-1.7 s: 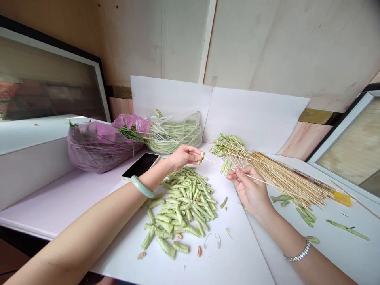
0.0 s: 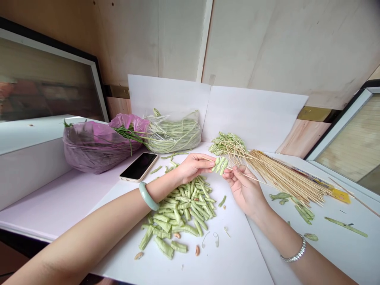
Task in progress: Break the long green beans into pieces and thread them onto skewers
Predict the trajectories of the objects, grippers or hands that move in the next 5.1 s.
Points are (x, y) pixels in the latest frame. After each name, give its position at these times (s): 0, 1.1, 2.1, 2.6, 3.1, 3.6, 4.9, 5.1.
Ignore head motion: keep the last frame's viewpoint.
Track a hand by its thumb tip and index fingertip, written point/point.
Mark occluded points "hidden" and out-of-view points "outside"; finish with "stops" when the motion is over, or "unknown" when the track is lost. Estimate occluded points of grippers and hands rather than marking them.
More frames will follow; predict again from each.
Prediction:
green bean piece: hidden (198, 155) (201, 160) (203, 155) (204, 156) (210, 164) (217, 158) (218, 158)
left hand: (216, 164)/(216, 161) (201, 154)/(200, 154) (205, 159)/(204, 158) (205, 153)/(204, 153) (206, 154)/(205, 156) (212, 160)/(209, 162) (181, 172)/(189, 170) (183, 171)/(187, 169)
right hand: (234, 167)/(239, 172) (234, 167)/(241, 172) (233, 169)/(240, 174) (233, 168)/(239, 174) (230, 171)/(237, 176) (227, 170)/(234, 176) (237, 163)/(242, 170) (237, 163)/(242, 170)

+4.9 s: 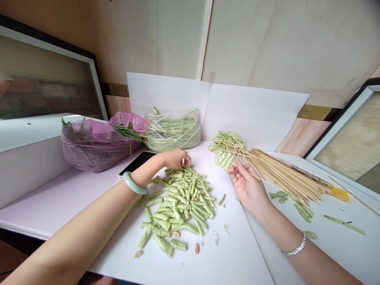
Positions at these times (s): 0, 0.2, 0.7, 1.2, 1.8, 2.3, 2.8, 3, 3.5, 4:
green bean piece: hidden (185, 168) (199, 155) (200, 154) (202, 156) (204, 153) (207, 154) (210, 158) stops
left hand: (181, 170)/(189, 169) (183, 169)/(187, 168) (203, 152)/(203, 152) (202, 154)/(202, 150) (204, 156)/(205, 154) (206, 152)/(204, 152) (208, 155)/(207, 155) (212, 158)/(210, 158) (212, 158)/(209, 159) (217, 163)/(211, 166)
right hand: (237, 162)/(242, 168) (237, 162)/(242, 169) (233, 166)/(239, 172) (233, 166)/(240, 171) (233, 168)/(240, 173) (235, 166)/(240, 171) (233, 168)/(239, 173) (232, 168)/(238, 174) stops

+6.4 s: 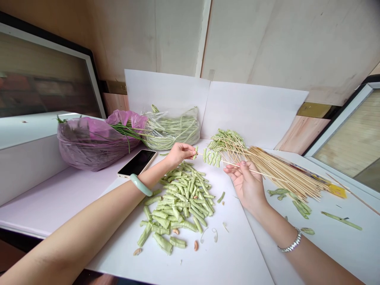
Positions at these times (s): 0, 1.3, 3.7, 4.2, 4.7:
left hand: (200, 153)/(196, 153) (205, 151)/(203, 152) (184, 135)/(179, 143) (183, 135)/(178, 143) (188, 156)/(186, 156)
right hand: (241, 161)/(242, 168) (235, 162)/(236, 168) (269, 175)/(272, 173) (325, 157)/(327, 163) unknown

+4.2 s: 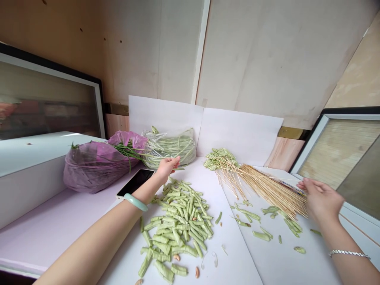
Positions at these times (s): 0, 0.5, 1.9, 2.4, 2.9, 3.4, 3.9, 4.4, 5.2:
bamboo skewer: (279, 183) hidden (218, 168) (247, 168) (227, 184) (227, 186) (227, 192) stops
green bean piece: hidden hidden hidden (194, 174) (195, 177) (196, 181) stops
left hand: (182, 156)/(177, 164) (187, 176)/(184, 176) (183, 188)/(187, 189) (193, 178)/(192, 173) (198, 179)/(197, 179) (201, 181)/(198, 184) (199, 183)/(195, 183) (200, 183)/(196, 182) (202, 187)/(196, 187)

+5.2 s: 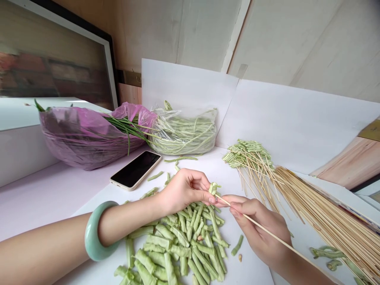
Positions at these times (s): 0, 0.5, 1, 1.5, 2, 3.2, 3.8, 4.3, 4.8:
bamboo skewer: (264, 229) (279, 190) (268, 202) (249, 204) (291, 175) (278, 183) (277, 190) (277, 189) (268, 174)
green bean piece: (213, 190) (207, 177) (209, 180) (220, 195) (240, 177) (225, 187) (221, 190) (223, 188) (224, 188)
left hand: (221, 202)/(210, 196) (217, 188)/(207, 180) (217, 189)/(210, 186) (225, 209)/(219, 199) (206, 173)/(204, 166) (201, 181)/(202, 173) (203, 182)/(203, 174) stops
right hand: (233, 212)/(230, 216) (250, 182)/(249, 188) (238, 188)/(241, 197) (233, 198)/(233, 204) (256, 176)/(252, 176) (240, 186)/(234, 192) (236, 192)/(229, 197) (237, 189)/(231, 196) (237, 184)/(232, 192)

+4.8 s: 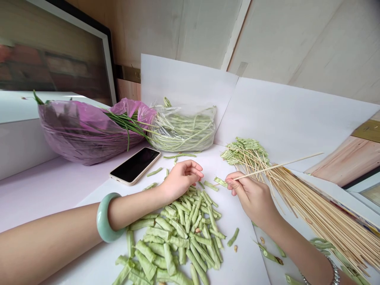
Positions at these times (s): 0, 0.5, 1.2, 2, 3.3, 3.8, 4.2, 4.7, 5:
bamboo skewer: (264, 169) (261, 174) (257, 179) (281, 166) (256, 188) (271, 170) (267, 171) (271, 175) (279, 178)
green bean piece: (221, 183) (219, 183) (216, 183) (230, 175) (218, 177) (236, 164) (235, 167) (226, 171) (227, 169)
green bean piece: (211, 186) (211, 186) (211, 186) (211, 186) (211, 176) (230, 164) (229, 167) (219, 172) (220, 169)
left hand: (202, 179)/(201, 171) (202, 186)/(210, 180) (206, 190)/(211, 193) (207, 182)/(209, 173) (214, 178)/(209, 173) (193, 159)/(195, 164) (173, 179)/(182, 186) (201, 165)/(198, 166) (201, 165)/(203, 164)
right hand: (235, 179)/(229, 186) (232, 181)/(226, 187) (230, 183)/(224, 188) (241, 173)/(237, 177) (243, 183)/(240, 182) (270, 166)/(273, 170) (268, 167)/(272, 171) (266, 172)/(270, 175) (271, 175)/(276, 177)

